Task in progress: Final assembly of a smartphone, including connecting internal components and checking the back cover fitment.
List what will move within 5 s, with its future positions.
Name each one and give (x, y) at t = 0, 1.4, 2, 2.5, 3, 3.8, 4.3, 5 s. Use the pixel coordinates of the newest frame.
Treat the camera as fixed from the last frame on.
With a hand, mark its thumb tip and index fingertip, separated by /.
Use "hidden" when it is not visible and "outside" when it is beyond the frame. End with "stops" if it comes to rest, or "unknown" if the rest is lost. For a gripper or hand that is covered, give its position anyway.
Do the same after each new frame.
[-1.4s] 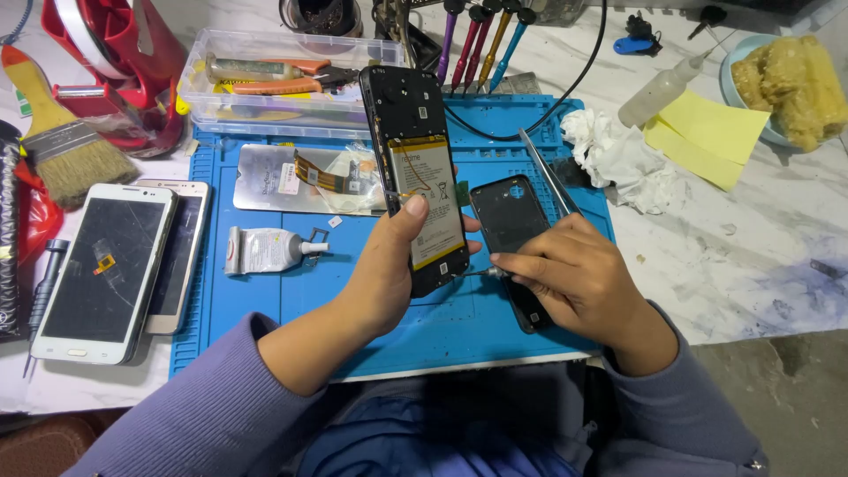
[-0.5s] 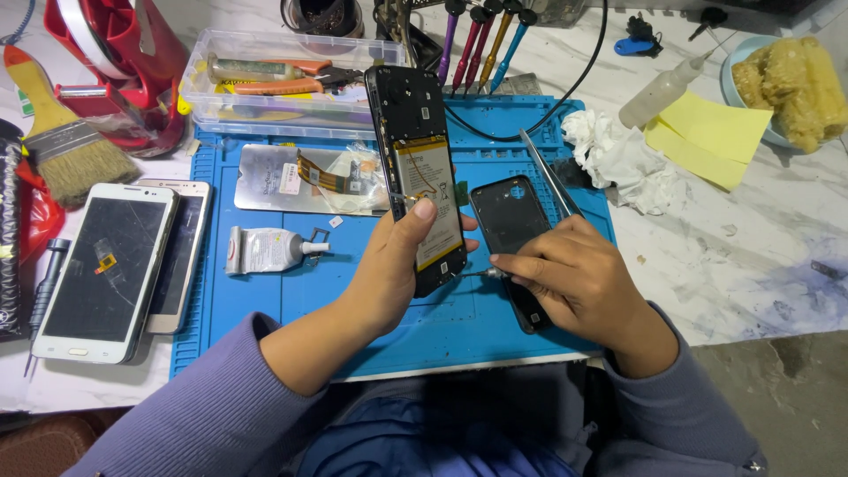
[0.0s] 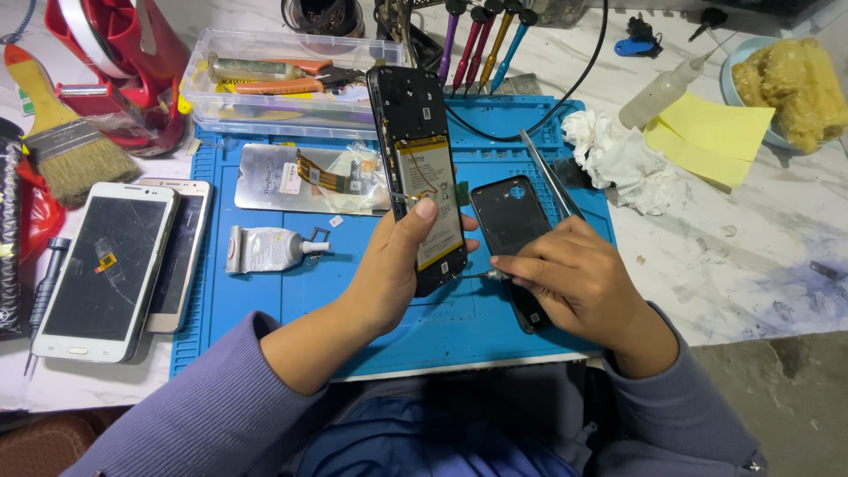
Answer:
black smartphone with exposed battery: (419, 180) (425, 173) (427, 170) (432, 173) (435, 175) (439, 176) (442, 178) (448, 180)
precision screwdriver with silver collar: (500, 274) (490, 272) (487, 278) (485, 280) stops
left hand: (430, 206)/(463, 194) (446, 213)/(454, 190) (454, 220)/(446, 203) (461, 223)/(450, 216) (461, 220)/(452, 222) (465, 220)/(454, 216) (467, 224)/(456, 218) (471, 226)/(460, 217)
right hand: (510, 269)/(496, 265) (508, 265)/(495, 270) (497, 281)/(499, 281) (502, 283)/(501, 284) (499, 281)/(501, 278) (490, 286)/(500, 289) (483, 289)/(490, 286) (483, 288)/(493, 289)

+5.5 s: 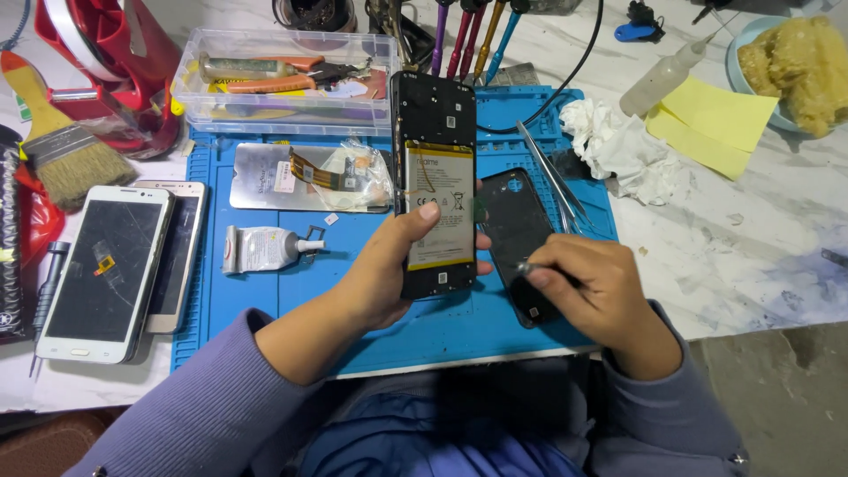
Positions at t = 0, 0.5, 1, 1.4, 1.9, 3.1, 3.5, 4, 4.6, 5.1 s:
black smartphone with exposed battery: (436, 184) (436, 181) (423, 179) (433, 182) (433, 184) (431, 195) (419, 193) (391, 186) stops
precision screwdriver with silver collar: (527, 269) (561, 218) (560, 256) (565, 265) (565, 272) (452, 297) (445, 294) (435, 301) stops
left hand: (437, 208)/(482, 206) (445, 221)/(482, 187) (437, 213)/(453, 196) (428, 209)/(465, 202) (396, 198)/(462, 188) (382, 189)/(469, 199) (375, 189)/(458, 195) (348, 185)/(430, 174) stops
right hand: (529, 268)/(527, 282) (562, 220)/(560, 210) (576, 269)/(566, 251) (583, 275)/(572, 260) (580, 282)/(571, 266) (474, 293)/(457, 288) (457, 304)/(449, 280) (447, 317)/(437, 290) (444, 314)/(425, 288) (447, 313)/(425, 290)

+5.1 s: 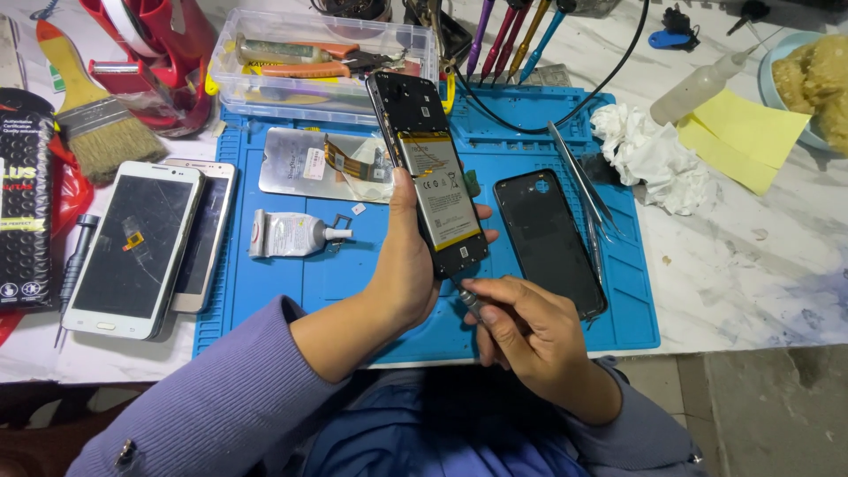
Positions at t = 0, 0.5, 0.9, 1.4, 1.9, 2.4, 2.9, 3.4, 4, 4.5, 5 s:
precision screwdriver with silver collar: (472, 301) (479, 293) (490, 296) (483, 295) (483, 298) (479, 297) (478, 296) (481, 297) (488, 292) (490, 294) (474, 300)
left hand: (390, 174)/(466, 169) (390, 176)/(463, 166) (391, 177)/(462, 167) (398, 179)/(472, 174) (399, 179)/(473, 180) (399, 180)/(473, 181) (403, 183)/(471, 178) (410, 183)/(475, 183) (400, 187)/(463, 183) stops
right hand: (487, 309)/(464, 286) (494, 305)/(475, 283) (503, 302)/(478, 281) (487, 313)/(476, 260) (485, 313)/(466, 270) (480, 312)/(465, 272) (477, 310)/(463, 270) (478, 311)/(459, 272) (487, 293)/(465, 271) (485, 293)/(462, 273) (472, 317)/(456, 273)

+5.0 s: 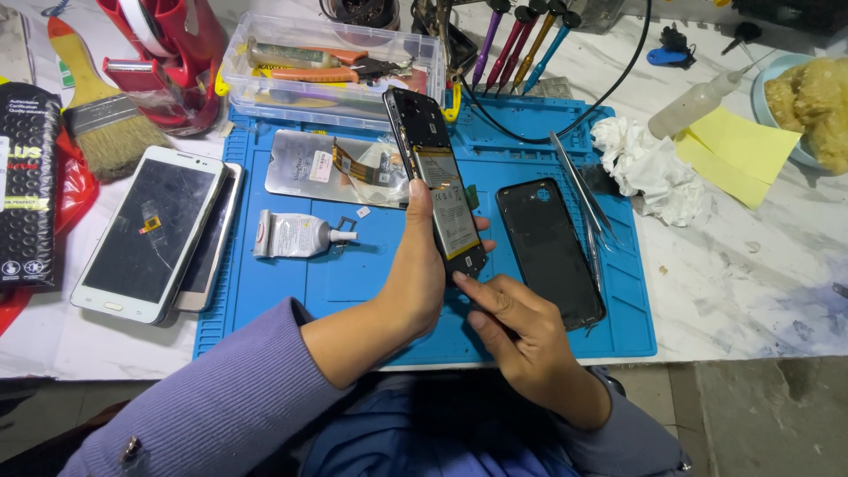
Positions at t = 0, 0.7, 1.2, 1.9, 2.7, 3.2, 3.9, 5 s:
black smartphone with exposed battery: (437, 184) (440, 186) (450, 185) (455, 189) (462, 193) (457, 187) (456, 183) (472, 192)
precision screwdriver with silver collar: (477, 302) (474, 304) (474, 306) (503, 300) (505, 292) (503, 295) (502, 303) (510, 311)
left hand: (408, 186)/(471, 191) (410, 185)/(473, 190) (418, 187)/(480, 191) (420, 187)/(489, 188) (429, 190)/(491, 194) (435, 195)/(481, 196) (447, 199)/(474, 208) (460, 206)/(478, 233)
right hand: (474, 318)/(459, 275) (475, 305)/(460, 277) (474, 316)/(462, 278) (514, 297)/(505, 279) (524, 282)/(507, 286) (521, 287)/(506, 294) (508, 301)/(502, 303) (514, 318)/(522, 307)

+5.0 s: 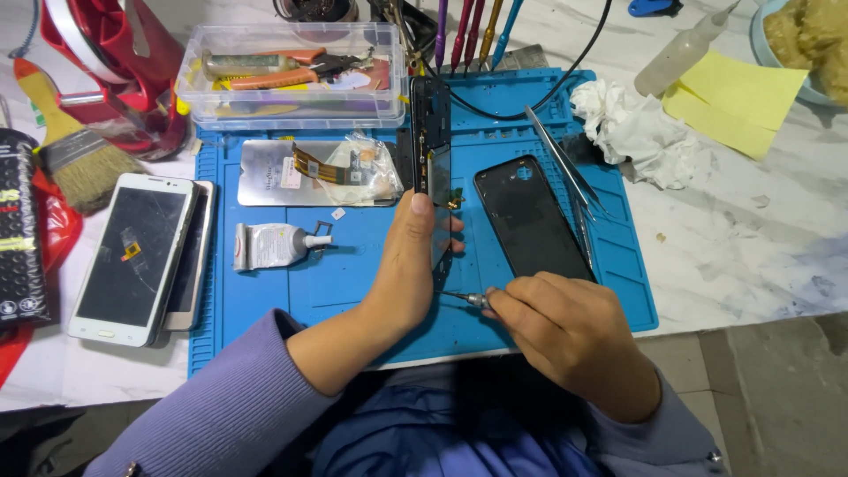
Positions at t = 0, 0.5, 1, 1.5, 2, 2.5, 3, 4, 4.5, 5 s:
black smartphone with exposed battery: (432, 182) (433, 183) (441, 181) (436, 179) (445, 182) (456, 196) (455, 189) (450, 189) stops
precision screwdriver with silver collar: (481, 301) (487, 298) (503, 301) (503, 299) (496, 302) (503, 305) (506, 304) (511, 302) (504, 305) (515, 309)
left hand: (417, 199)/(447, 223) (414, 198)/(459, 212) (422, 204)/(462, 206) (410, 204)/(453, 191) (422, 210)/(465, 210) (427, 203)/(477, 207) (429, 210)/(475, 188) (421, 205)/(472, 185) (419, 206)/(469, 189) (418, 206)/(468, 193)
right hand: (487, 307)/(492, 296) (491, 307)/(500, 295) (507, 310)/(529, 315) (514, 302)/(521, 303) (509, 311)/(513, 302) (508, 309)/(523, 327) (519, 296)/(544, 332) (521, 304)/(530, 322) (522, 323)/(517, 303) (518, 321)/(521, 332)

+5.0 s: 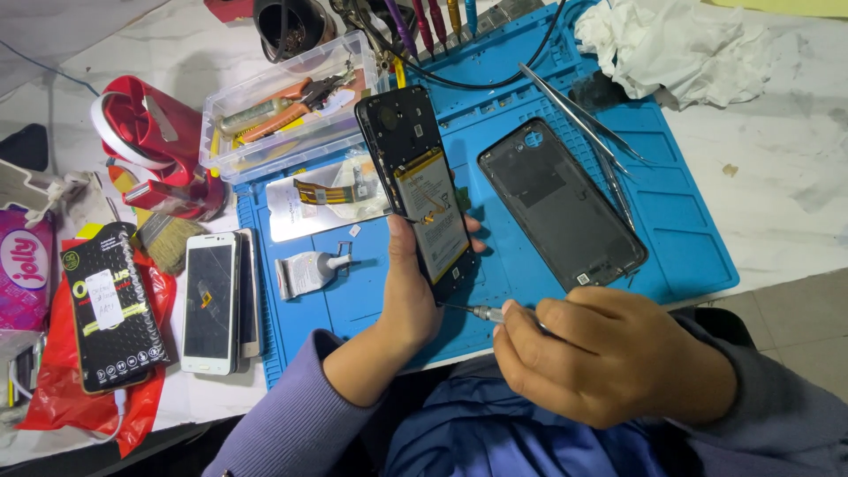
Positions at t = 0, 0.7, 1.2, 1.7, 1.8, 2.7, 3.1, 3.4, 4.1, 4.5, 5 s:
black smartphone with exposed battery: (421, 195) (432, 196) (438, 197) (439, 197) (436, 196) (434, 196) (425, 192) (417, 189) (409, 188) (409, 188) (408, 197)
precision screwdriver with silver collar: (492, 314) (486, 309) (484, 307) (487, 310) (485, 309) (488, 310) (488, 310) (487, 310) (485, 312) (487, 312) (506, 289)
left hand: (386, 223)/(452, 189) (398, 221)/(462, 187) (402, 221)/(469, 199) (402, 223)/(470, 201) (401, 224)/(468, 197) (404, 229)/(464, 198) (397, 236)/(463, 218) (398, 242)/(460, 224) (399, 255)/(447, 218) (400, 255)/(447, 211) (360, 212)/(455, 176)
right hand: (496, 327)/(501, 338) (507, 317)/(498, 315) (511, 306)/(500, 304) (503, 321)/(512, 317) (500, 318)/(513, 308) (503, 310)/(512, 305) (488, 324)/(523, 320) (496, 307)/(516, 308) (491, 308)/(524, 324) (490, 325)/(518, 322) (517, 300)/(521, 279)

